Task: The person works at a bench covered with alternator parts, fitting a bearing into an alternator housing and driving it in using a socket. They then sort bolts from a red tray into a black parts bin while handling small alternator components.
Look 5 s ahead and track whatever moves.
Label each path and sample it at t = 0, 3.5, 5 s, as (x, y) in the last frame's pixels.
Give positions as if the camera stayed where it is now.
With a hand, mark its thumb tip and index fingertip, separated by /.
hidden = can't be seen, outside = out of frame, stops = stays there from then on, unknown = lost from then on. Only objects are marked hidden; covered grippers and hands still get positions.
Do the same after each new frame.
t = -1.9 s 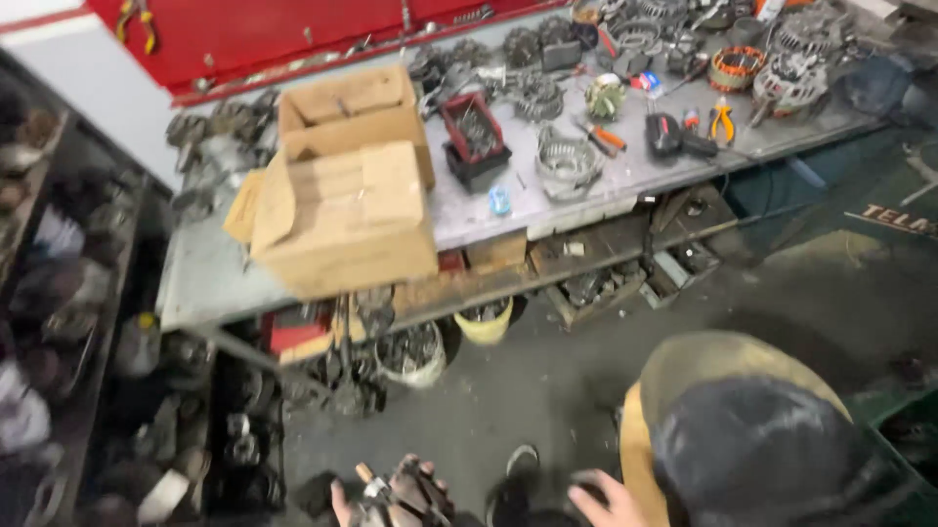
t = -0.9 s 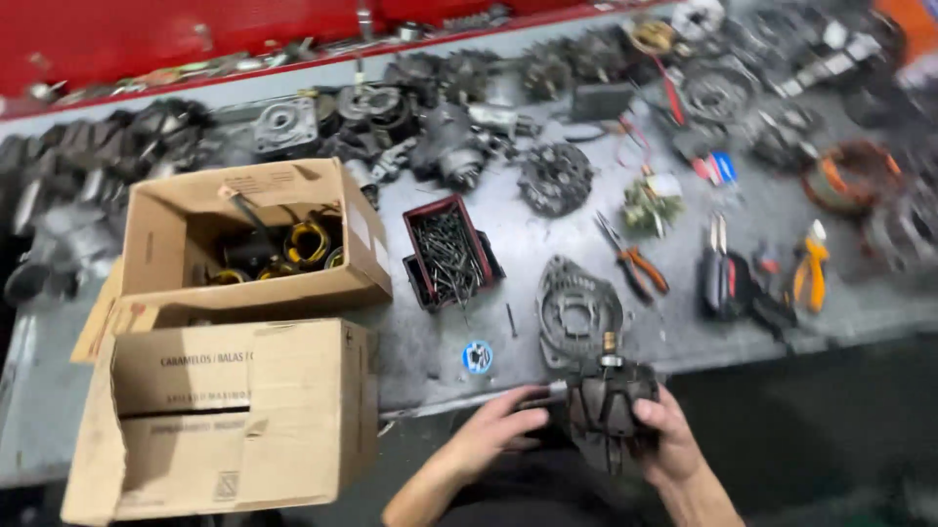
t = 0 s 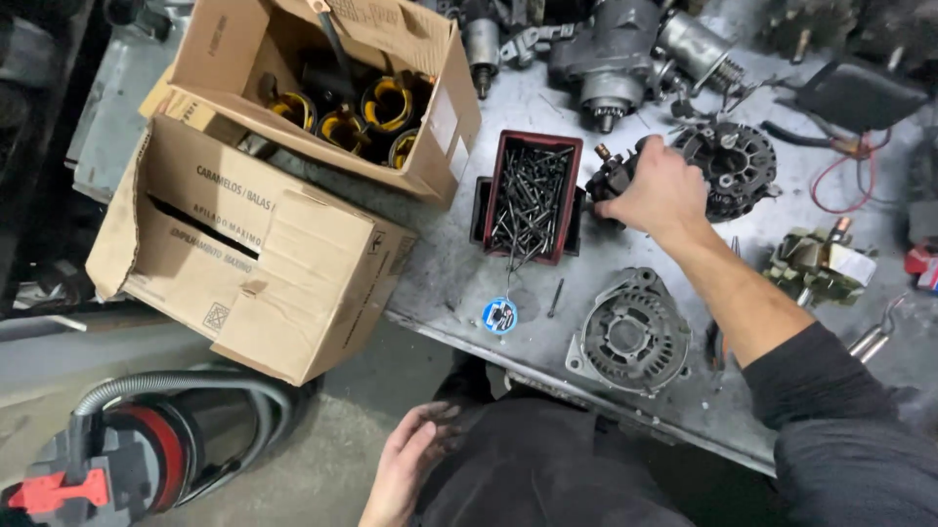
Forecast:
dark claw-pole alternator rotor: (621, 179) (702, 209) (702, 209)
left hand: (421, 421)/(437, 404) (268, 325)/(293, 324) unknown
right hand: (596, 215)/(648, 165) (271, 496)/(310, 442) (863, 503)/(850, 484)

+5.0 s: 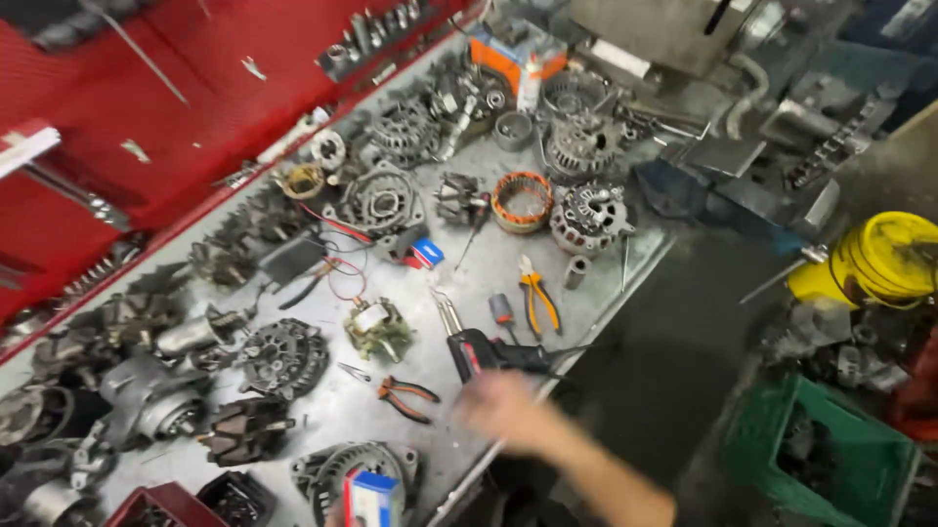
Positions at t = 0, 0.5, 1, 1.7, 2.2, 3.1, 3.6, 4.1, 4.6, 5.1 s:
blue and red bearing box: hidden hidden (374, 474) (394, 431) (395, 439) (357, 454) (361, 454) (366, 455) (396, 456) (408, 476)
black-handled screwdriver: (626, 263) (644, 254) (674, 262) (534, 354) (516, 405) (470, 514) outside outside outside outside
right hand: (465, 424)/(469, 416) (638, 256)/(655, 255) (658, 267)/(659, 267) (581, 373)/(551, 369) (562, 390)/(508, 355) (515, 479)/(485, 460) (511, 490)/(481, 471) (506, 495)/(480, 475) (477, 482)/(472, 479) (469, 488)/(483, 517)

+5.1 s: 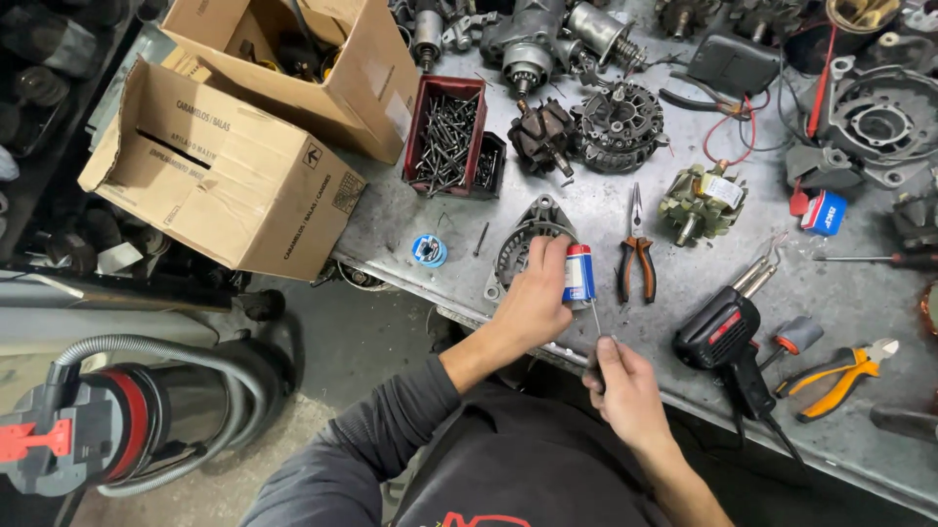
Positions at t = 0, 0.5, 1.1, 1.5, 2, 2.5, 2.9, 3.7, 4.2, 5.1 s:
blue and red bearing box: (577, 274) (571, 276) (519, 282) (537, 309) (637, 335) (650, 356) (846, 146) (771, 184) stops
black-handled screwdriver: (601, 340) (638, 314) (796, 302) outside outside outside outside outside (839, 354) (787, 353)
ball bearing: hidden hidden hidden hidden hidden (606, 327) (583, 332) (560, 328) (622, 320) (625, 318)
clear plastic bearing wrapper: hidden hidden hidden hidden hidden (607, 323) (587, 330) (563, 323) (623, 315) (628, 314)
left hand: (559, 296)/(566, 235) (567, 312)/(580, 254) (541, 333)/(548, 279) (527, 278)/(562, 284) (617, 307)/(636, 297) (600, 302)/(626, 308) (578, 308)/(591, 304) (567, 292)/(581, 311) (617, 293)/(656, 298) (623, 289)/(661, 295)
right hand: (608, 339)/(587, 361) (628, 327)/(642, 333) (921, 334)/(923, 362) (840, 353)/(919, 355) (628, 374)/(683, 327) (629, 379)/(696, 330) (750, 318)/(887, 295) (929, 339)/outside outside/(900, 377) (896, 402)/(791, 384)

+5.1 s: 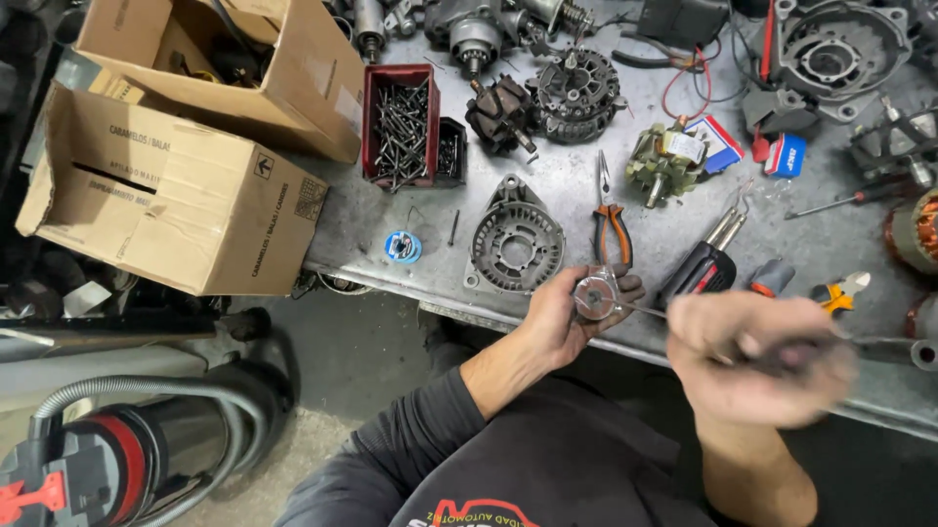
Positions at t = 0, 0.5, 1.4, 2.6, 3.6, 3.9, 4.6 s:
black-handled screwdriver: (718, 337) (701, 333) (735, 328) hidden (711, 288) (726, 287) (739, 286)
ball bearing: (595, 297) (595, 295) (588, 290) (575, 297) (578, 306) (596, 292) (600, 288)
clear plastic bearing wrapper: (596, 293) (599, 289) (592, 284) (571, 298) (579, 311) (597, 294) (601, 287)
left hand: (588, 269)/(627, 268) (586, 271)/(623, 270) (576, 264)/(608, 264) (568, 267)/(588, 272) (579, 280)/(599, 270) (596, 297)/(589, 265) (588, 296)/(577, 294)
right hand: (854, 352)/(754, 347) (819, 324)/(729, 331) (598, 319)/(597, 279) (580, 323)/(584, 300) (606, 340)/(592, 318) (632, 338)/(609, 315) (627, 323)/(616, 314)

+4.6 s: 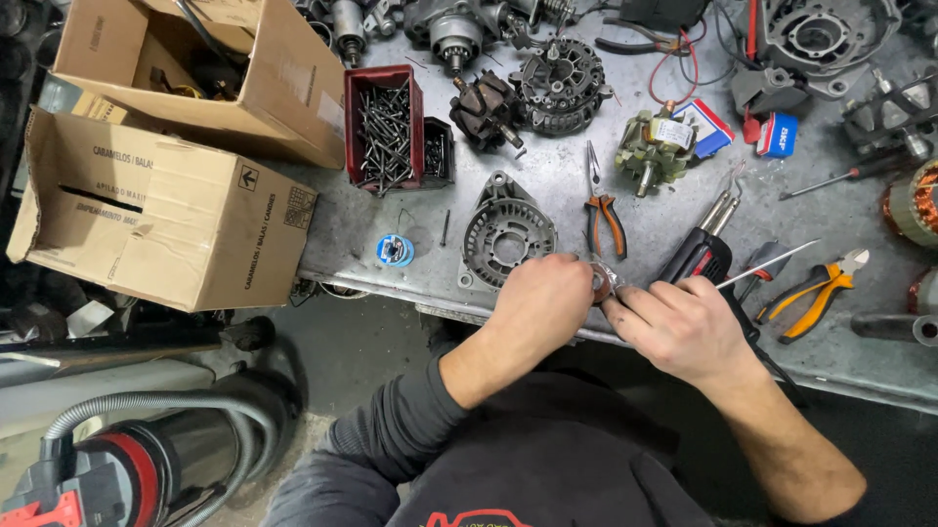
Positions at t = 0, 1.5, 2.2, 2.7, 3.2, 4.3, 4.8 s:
black-handled screwdriver: (733, 280) (658, 278) (635, 309) (417, 272) (347, 244) (352, 232) (355, 228)
ball bearing: (598, 281) (618, 277) (657, 250) (557, 248) (485, 242) (491, 237) (488, 233)
clear plastic bearing wrapper: (602, 277) (585, 269) (596, 133) (605, 22) stops
left hand: (587, 289)/(576, 287) (587, 270)/(591, 260) (595, 335)/(600, 319) (405, 322)/(411, 317) (317, 275)/(325, 273) (321, 265)/(324, 261) (323, 259)/(327, 257)
right hand: (626, 316)/(615, 306) (628, 281)/(628, 275) (696, 246)/(665, 243) (544, 250)/(556, 234) (476, 265)/(486, 232) (481, 252)/(500, 228) (485, 261)/(491, 228)

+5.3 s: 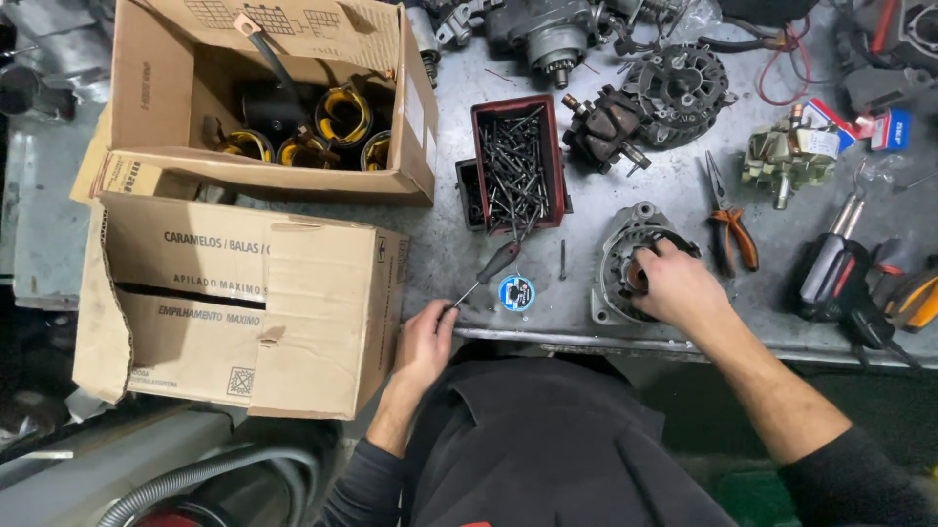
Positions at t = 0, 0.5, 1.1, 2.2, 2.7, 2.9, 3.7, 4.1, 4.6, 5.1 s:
ball bearing: (640, 272) (643, 275) (647, 274) (659, 270) (698, 354) (701, 361) (768, 365) (813, 365) (818, 366) (783, 339)
aluminium alternator housing: (642, 266) (642, 266) (642, 266) (651, 269) (666, 342) (656, 385) (690, 333) (737, 339) (747, 341) (731, 321)
left hand: (453, 311)/(451, 304) (452, 310)/(450, 303) (458, 305)/(452, 298) (636, 266)/(609, 229) (653, 300)/(644, 261) (646, 347)/(644, 313) (679, 274)/(726, 298) (726, 284)/(763, 302) (739, 284)/(777, 301) (730, 261)/(774, 279)
right hand: (638, 300)/(646, 268) (634, 296)/(654, 268) (651, 301)/(644, 264) (653, 283)/(677, 262) (707, 380)/(704, 317) (696, 397)/(703, 338) (767, 392)/(790, 334) (812, 397)/(809, 341) (817, 402)/(810, 341) (769, 373)/(776, 314)

